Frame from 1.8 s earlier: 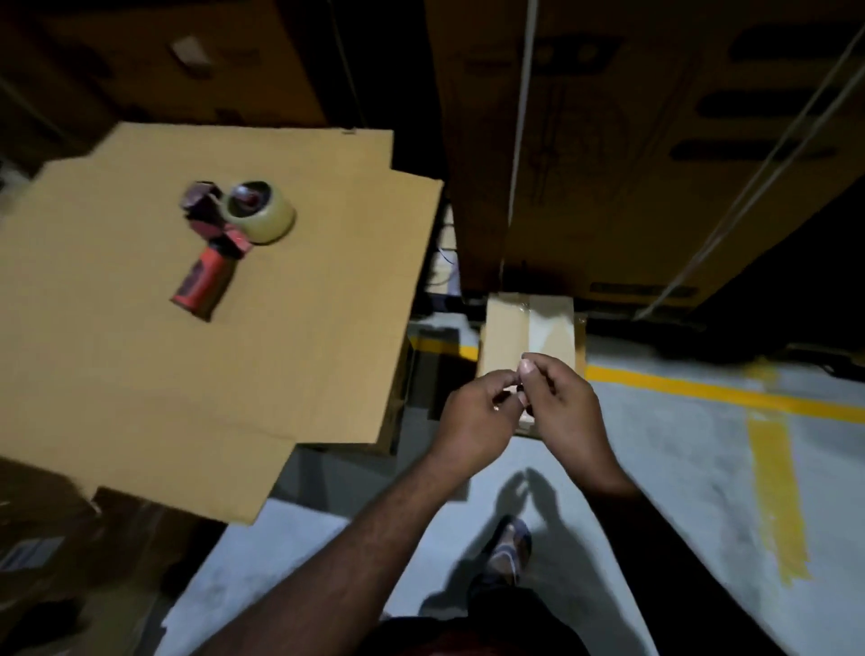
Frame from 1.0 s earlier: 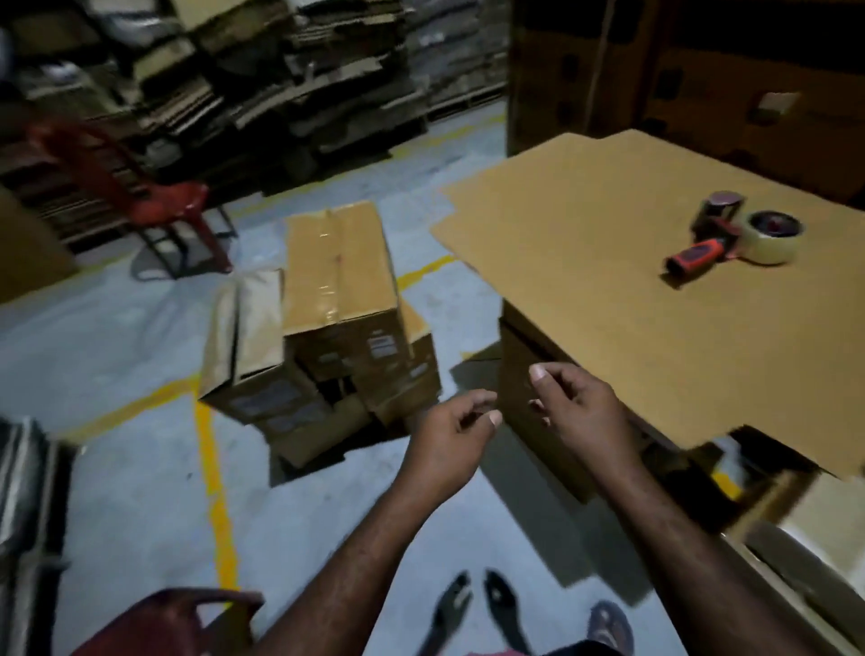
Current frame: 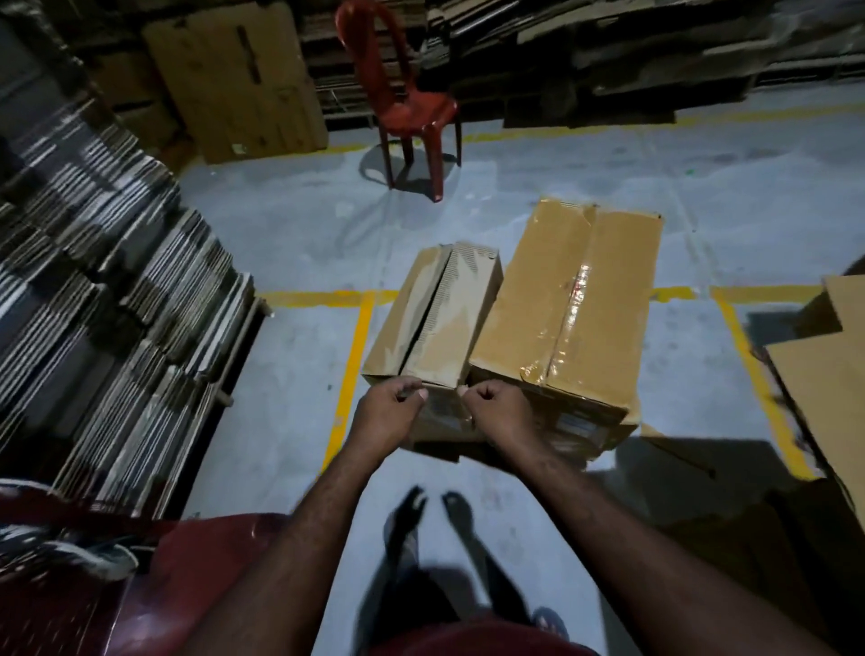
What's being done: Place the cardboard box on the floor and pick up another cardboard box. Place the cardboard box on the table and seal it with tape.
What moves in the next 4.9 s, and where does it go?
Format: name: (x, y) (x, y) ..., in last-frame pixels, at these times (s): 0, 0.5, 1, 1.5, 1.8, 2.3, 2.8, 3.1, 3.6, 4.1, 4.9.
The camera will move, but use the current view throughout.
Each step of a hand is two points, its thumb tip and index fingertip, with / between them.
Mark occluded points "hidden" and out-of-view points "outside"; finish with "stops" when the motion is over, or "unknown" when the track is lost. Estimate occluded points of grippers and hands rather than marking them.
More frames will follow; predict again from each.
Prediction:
cardboard box with torn top flaps: (432, 331) (439, 323) (442, 315) (442, 228) (494, 155) (838, 143) outside outside outside outside outside
left hand: (424, 392)/(421, 383) (394, 353)/(383, 355) (393, 341)/(382, 355) (380, 234)/(376, 242) (413, 158)/(407, 162) (693, 145)/(663, 137) outside outside outside outside outside
right hand: (461, 386)/(464, 409) (446, 373)/(444, 384) (423, 347)/(447, 346) (417, 259)/(447, 240) (459, 204)/(489, 187) (770, 254)/(860, 234) outside outside outside outside outside

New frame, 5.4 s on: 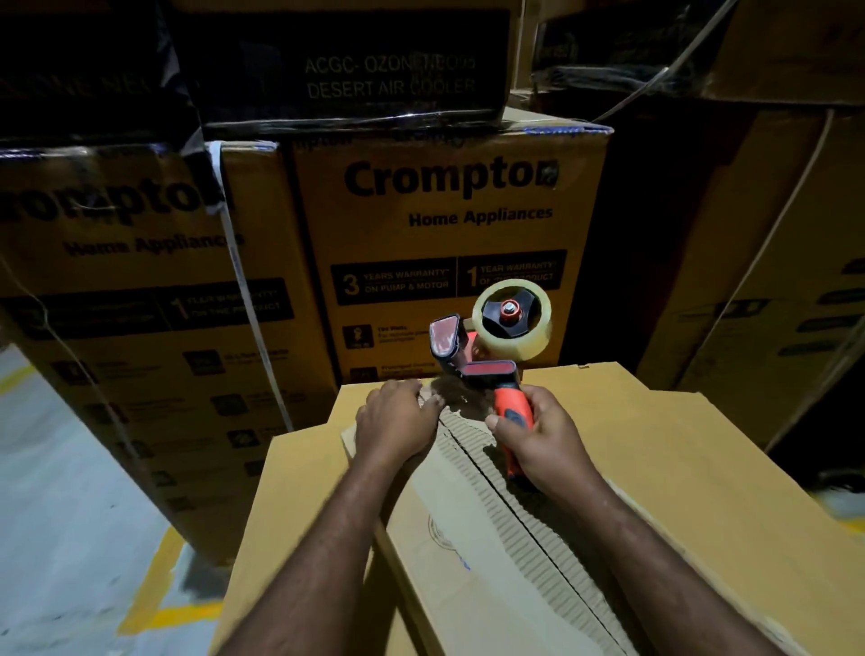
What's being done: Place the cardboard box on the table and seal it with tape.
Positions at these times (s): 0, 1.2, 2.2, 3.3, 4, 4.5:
cardboard box with torn top flaps: (500, 527) (502, 518) (489, 516) (518, 542) (537, 546) (531, 547)
red-handled tape dispenser: (495, 365) (470, 367) (458, 396) (493, 426) (510, 441) (556, 507)
left hand: (436, 391)/(418, 380) (407, 376)/(404, 373) (404, 397)/(413, 399) (426, 386)/(412, 408) (443, 398)/(419, 372) (436, 397)/(409, 371)
right hand: (487, 416)/(504, 394) (471, 431)/(499, 383) (486, 456)/(494, 410) (532, 510)/(546, 476) (537, 530)/(561, 489) (617, 614)/(631, 572)

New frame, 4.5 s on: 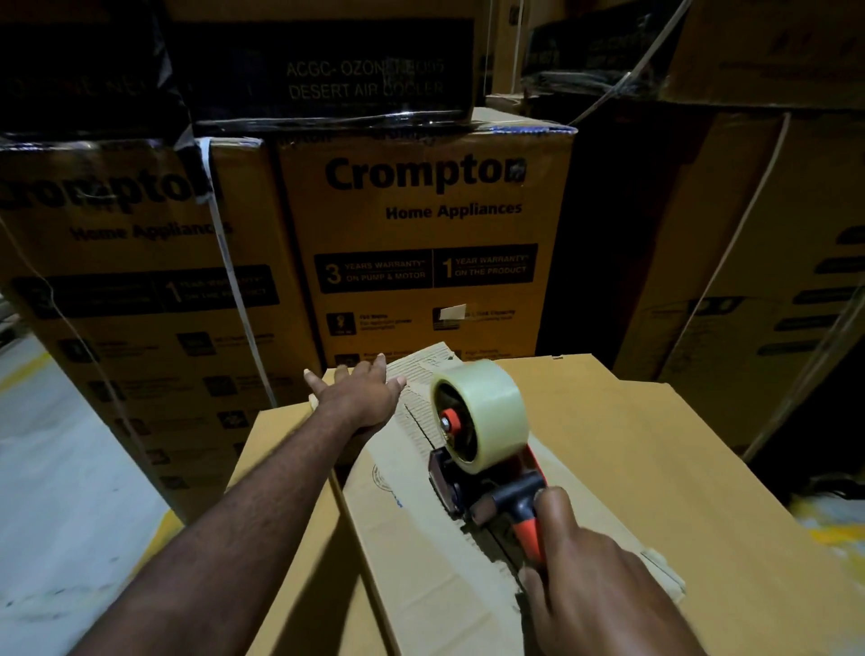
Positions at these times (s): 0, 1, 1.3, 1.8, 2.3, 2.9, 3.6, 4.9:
cardboard box with torn top flaps: (473, 507) (466, 480) (474, 483) (478, 472) (446, 481) (460, 492) (474, 508) (489, 506)
red-handled tape dispenser: (484, 463) (464, 396) (462, 382) (477, 399) (501, 437) (519, 451) (621, 536) (626, 588)
left hand: (399, 374)/(379, 352) (533, 595)/(468, 485) (532, 557)/(458, 466) (513, 503)/(458, 457) (512, 518)/(459, 467) (535, 536)/(452, 435) (530, 547)/(512, 464) (527, 503)/(527, 481)
right hand: (516, 544)/(530, 508) (498, 469)/(510, 434) (500, 444)/(503, 406) (508, 453)/(514, 424) (531, 512)/(545, 472) (541, 525)/(554, 492) (658, 647)/(665, 579) outside/(681, 626)

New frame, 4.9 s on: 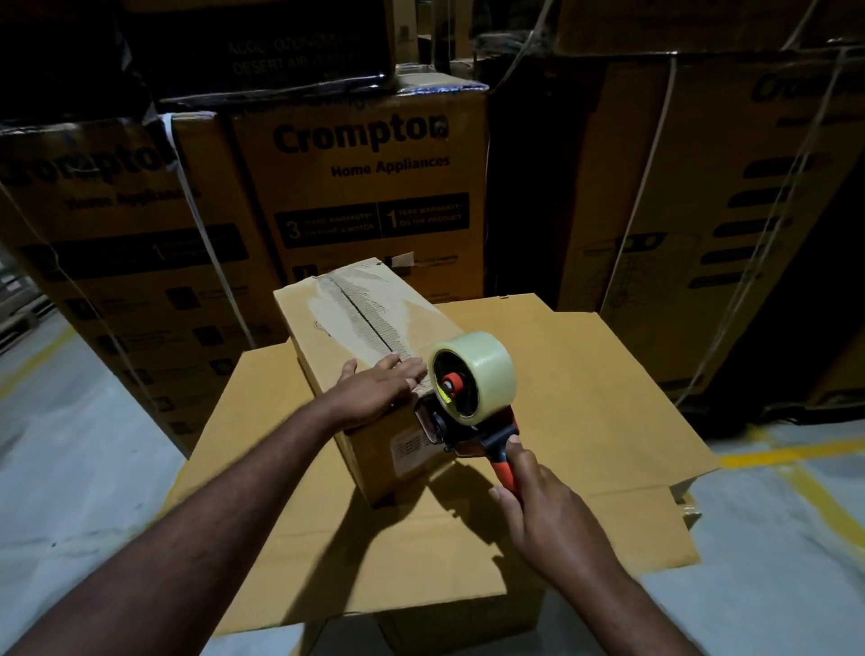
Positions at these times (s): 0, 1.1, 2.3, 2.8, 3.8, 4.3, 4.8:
cardboard box with torn top flaps: (378, 365) (377, 369) (382, 361) (379, 373) (401, 388) (394, 385) (387, 380)
red-handled tape dispenser: (470, 410) (478, 428) (547, 382) (535, 350) (359, 292) (418, 237) (386, 238)
left hand: (417, 371)/(429, 365) (437, 388)/(437, 374) (442, 386)/(428, 368) (352, 450)/(377, 419) (357, 432)/(353, 404) (347, 426)/(344, 395) (343, 415)/(336, 386)
right hand: (492, 482)/(506, 432) (503, 500)/(519, 443) (566, 417)/(563, 401) (535, 393)/(537, 368) (369, 326)/(371, 307) (412, 264)/(419, 253) (389, 275)/(396, 249)

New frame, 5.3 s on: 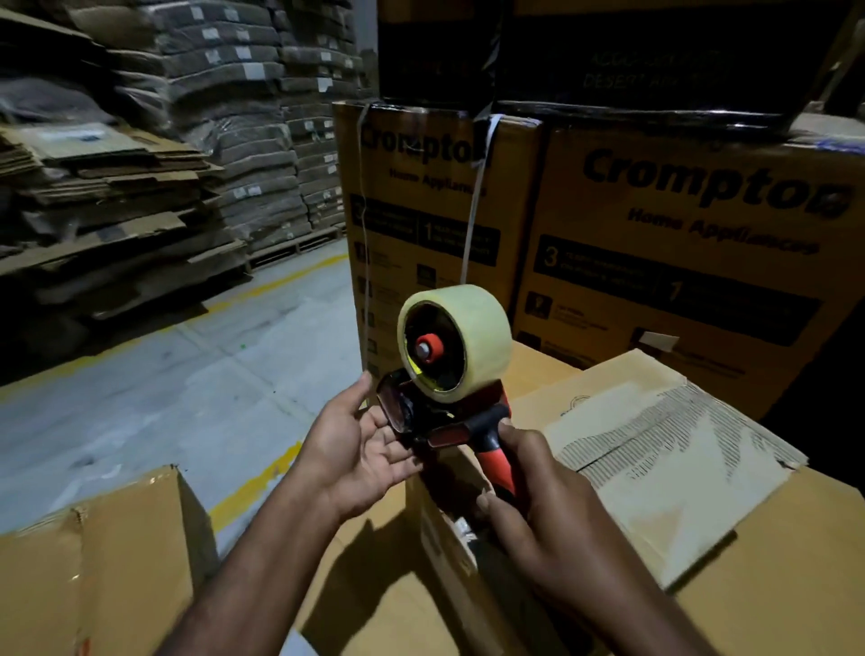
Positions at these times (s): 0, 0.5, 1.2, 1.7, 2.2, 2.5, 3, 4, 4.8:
cardboard box with torn top flaps: (608, 473) (608, 473) (608, 473) (608, 473) (608, 473) (608, 473) (601, 487) (599, 495) (605, 503)
red-handled tape dispenser: (453, 392) (499, 398) (493, 467) (479, 473) (471, 481) (468, 478) (447, 468) (484, 542) outside
left hand: (373, 379)/(422, 405) (438, 377)/(452, 404) (419, 412)/(424, 416) (412, 428)/(411, 412) (405, 433)/(406, 425) (397, 438)/(384, 416) (430, 446)/(441, 444) (478, 495)/(475, 439) unknown
right hand: (475, 493)/(490, 424) (510, 518)/(532, 442) (518, 608)/(525, 530) (508, 601)/(510, 528) (502, 619)/(494, 534) (502, 631)/(499, 523) (492, 557)/(486, 496) outside/(544, 588) outside

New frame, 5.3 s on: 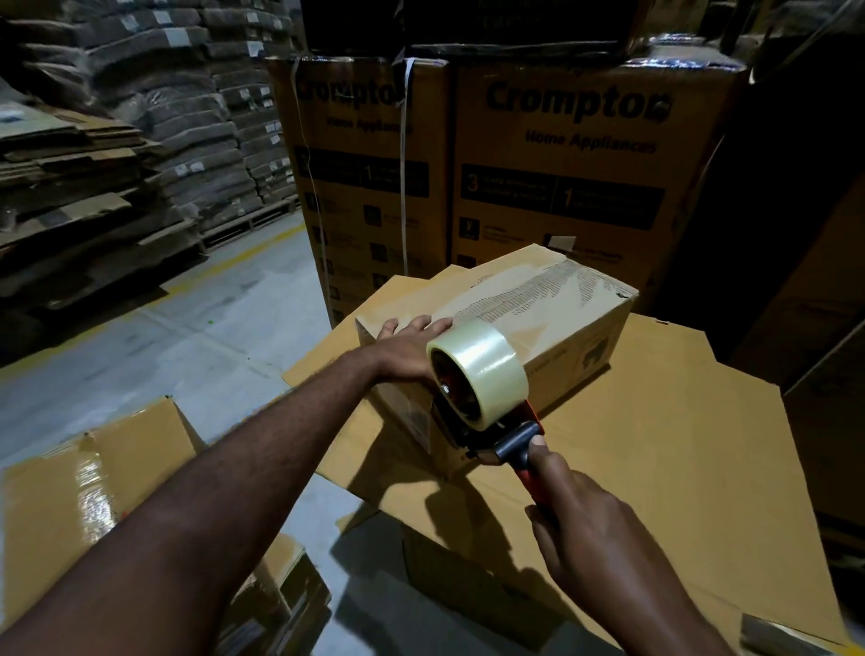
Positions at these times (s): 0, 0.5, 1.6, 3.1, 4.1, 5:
cardboard box with torn top flaps: (507, 338) (504, 339) (498, 335) (465, 337) (464, 332) (469, 350)
red-handled tape dispenser: (484, 406) (507, 438) (477, 433) (421, 291) (411, 293) (553, 245)
left hand: (466, 377)/(453, 318) (456, 394)/(458, 321) (455, 410)/(457, 347) (395, 363)/(400, 333) (354, 289)/(325, 288) (378, 282)/(370, 276)
right hand: (518, 499)/(533, 416) (537, 529)/(555, 445) (497, 522)/(515, 448) (411, 344)/(438, 314) (399, 334)/(422, 312) (536, 297)/(559, 274)

